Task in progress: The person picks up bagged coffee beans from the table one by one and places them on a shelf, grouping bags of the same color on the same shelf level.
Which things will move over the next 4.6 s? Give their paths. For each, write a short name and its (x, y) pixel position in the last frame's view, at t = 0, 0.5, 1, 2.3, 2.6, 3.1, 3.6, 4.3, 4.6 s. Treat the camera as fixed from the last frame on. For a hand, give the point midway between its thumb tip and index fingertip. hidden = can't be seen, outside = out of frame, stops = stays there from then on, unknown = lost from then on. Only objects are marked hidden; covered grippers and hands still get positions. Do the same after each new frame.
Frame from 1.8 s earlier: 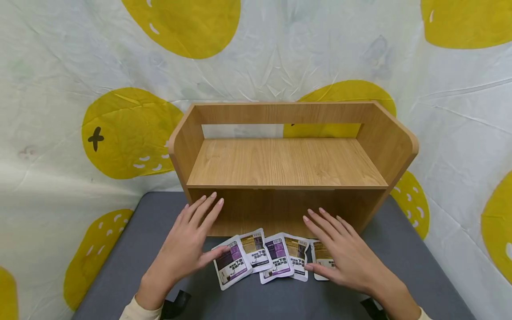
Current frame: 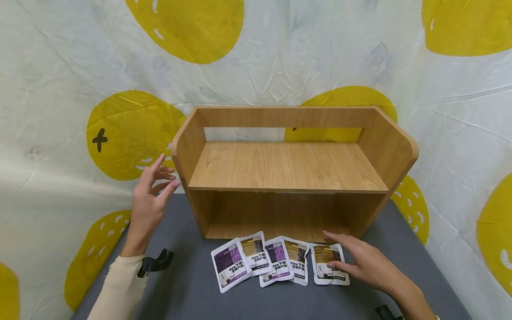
right hand: (330, 251) (332, 252) (335, 253) (333, 259) (332, 261) (333, 264) (332, 258) (337, 261) (336, 261)

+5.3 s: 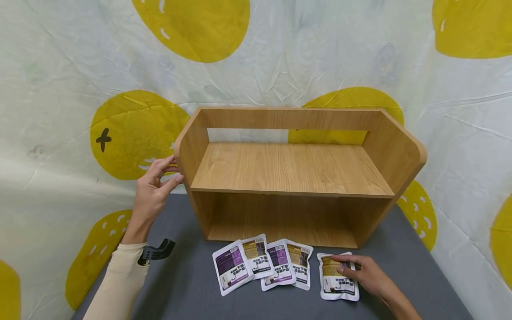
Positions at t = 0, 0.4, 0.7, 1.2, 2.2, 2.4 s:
gold and white coffee bag: (338, 276) (338, 274) (339, 269) (336, 260) (322, 235) (318, 229)
right hand: (339, 266) (342, 264) (345, 260) (345, 252) (335, 227) (331, 220)

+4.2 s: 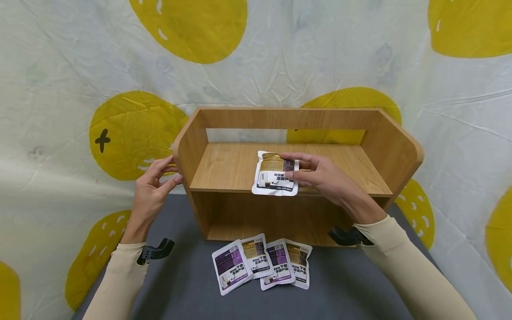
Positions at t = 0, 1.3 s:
gold and white coffee bag: (276, 173) (246, 158)
right hand: (289, 166) (256, 150)

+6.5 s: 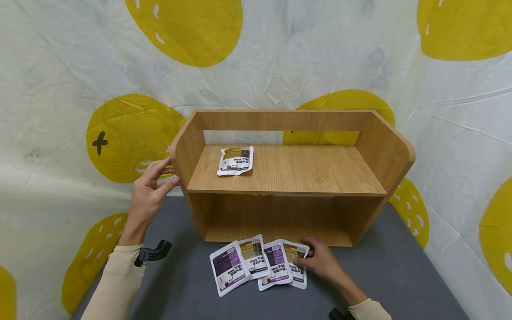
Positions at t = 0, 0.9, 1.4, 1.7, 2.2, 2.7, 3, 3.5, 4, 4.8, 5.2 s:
gold and white coffee bag: (295, 264) (297, 264) (300, 263) (303, 263) (305, 261) (307, 258) (306, 256) (302, 255) (301, 252) (295, 233) (293, 219)
right hand: (303, 253) (299, 256) (303, 257) (305, 254) (308, 253) (312, 252) (311, 250) (307, 247) (308, 244) (305, 227) (304, 212)

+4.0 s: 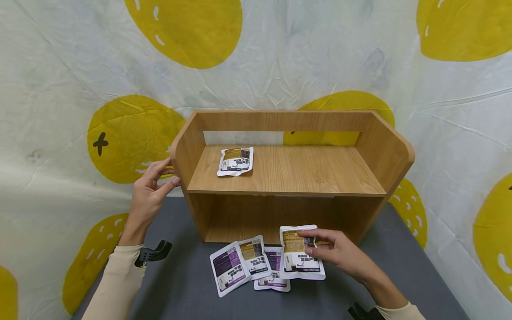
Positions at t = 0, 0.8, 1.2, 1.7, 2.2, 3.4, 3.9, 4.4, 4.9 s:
gold and white coffee bag: (301, 252) (295, 233) (292, 219) (291, 202) (297, 184) (290, 160) (287, 156) (285, 159) (281, 161)
right hand: (308, 245) (305, 227) (303, 212) (303, 194) (309, 176) (304, 151) (300, 148) (297, 152) (298, 155)

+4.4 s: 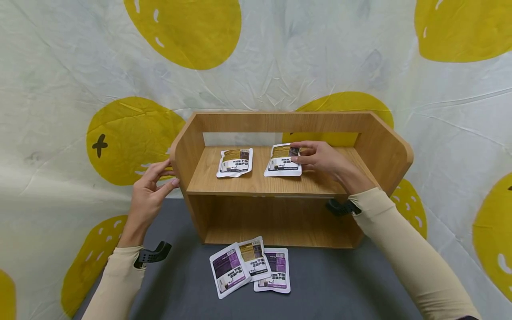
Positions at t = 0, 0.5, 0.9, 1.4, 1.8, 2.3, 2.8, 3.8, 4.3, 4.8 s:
right hand: (296, 153) (298, 156) (305, 156) (308, 171) (301, 188) (287, 213) (279, 223) (272, 237) (265, 245) (258, 252)

